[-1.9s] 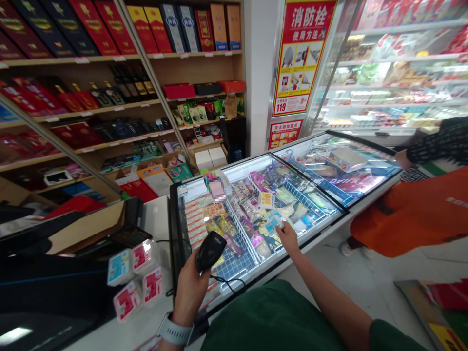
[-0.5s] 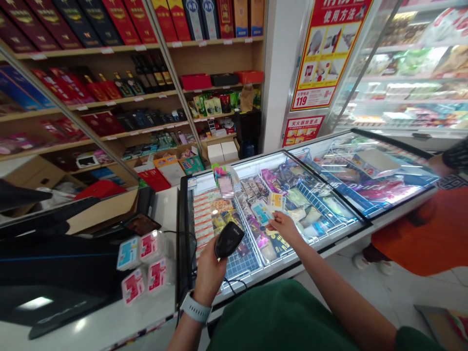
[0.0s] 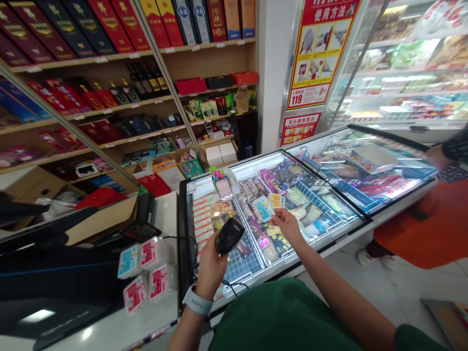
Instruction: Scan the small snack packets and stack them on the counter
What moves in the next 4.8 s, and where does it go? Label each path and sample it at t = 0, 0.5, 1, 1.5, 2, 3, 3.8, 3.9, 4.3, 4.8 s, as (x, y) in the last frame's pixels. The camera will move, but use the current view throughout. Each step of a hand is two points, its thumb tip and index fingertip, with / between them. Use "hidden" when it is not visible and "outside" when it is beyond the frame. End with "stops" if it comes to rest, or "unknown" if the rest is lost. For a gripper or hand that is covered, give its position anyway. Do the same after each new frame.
right hand: (272, 216)/(273, 212) (266, 209)/(268, 206) stops

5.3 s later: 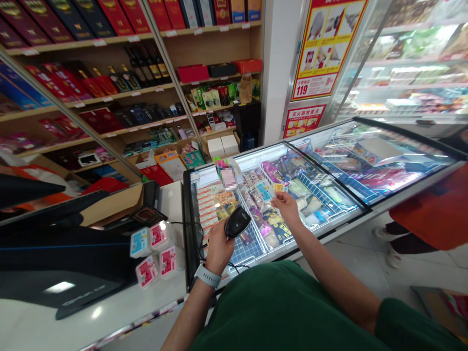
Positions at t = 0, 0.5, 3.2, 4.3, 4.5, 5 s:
black handheld barcode scanner: (237, 222) (237, 222) (198, 252) (233, 233) (235, 232) (240, 227)
small clear packet with blue label: (263, 191) (263, 191) hidden (149, 268) stops
left hand: (230, 236)/(234, 220) (230, 235)/(234, 219) (196, 269)/(192, 247) (227, 247)/(230, 228) (229, 245)/(232, 226) (233, 240)/(236, 223)

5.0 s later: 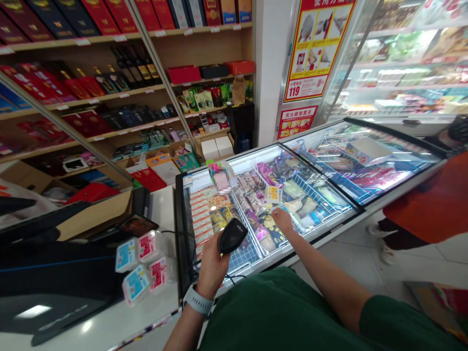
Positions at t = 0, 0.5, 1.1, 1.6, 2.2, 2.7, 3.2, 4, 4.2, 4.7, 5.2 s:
small clear packet with blue label: (279, 210) (278, 209) (278, 219) (279, 220) (277, 223) (268, 213) (266, 213) (262, 212) (261, 208) (260, 202) (259, 201)
right hand: (274, 215)/(271, 216) (278, 215)/(282, 201) (275, 219)/(286, 211) (280, 222)/(287, 213) (281, 224)/(284, 222) (275, 218)/(275, 218) (275, 218)/(274, 218) (272, 215)/(271, 215) (271, 212)/(271, 212) (270, 205)/(270, 206) (270, 204)/(270, 205)

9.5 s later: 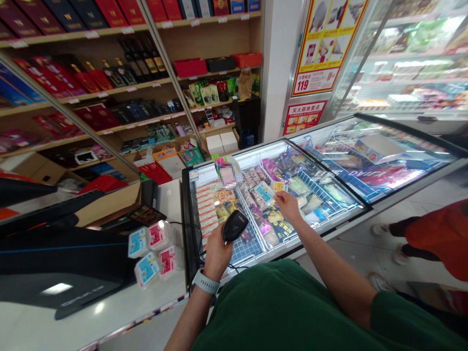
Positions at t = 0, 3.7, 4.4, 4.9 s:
small clear packet with blue label: (265, 193) (166, 259) stops
right hand: (275, 197)/(275, 198) (232, 218)/(236, 222) (275, 190)/(273, 198) (274, 194)/(275, 196)

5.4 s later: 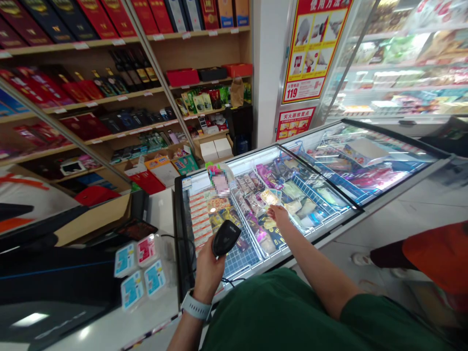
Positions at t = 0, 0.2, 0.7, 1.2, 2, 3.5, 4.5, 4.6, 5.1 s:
small clear packet with yellow label: (269, 198) (266, 201) (262, 207) (260, 208) (255, 200) stops
right hand: (269, 205)/(273, 207) (269, 205)/(274, 206) (270, 204)/(270, 205) (263, 208)/(264, 205) (257, 207)/(260, 205) (263, 206)/(264, 205) stops

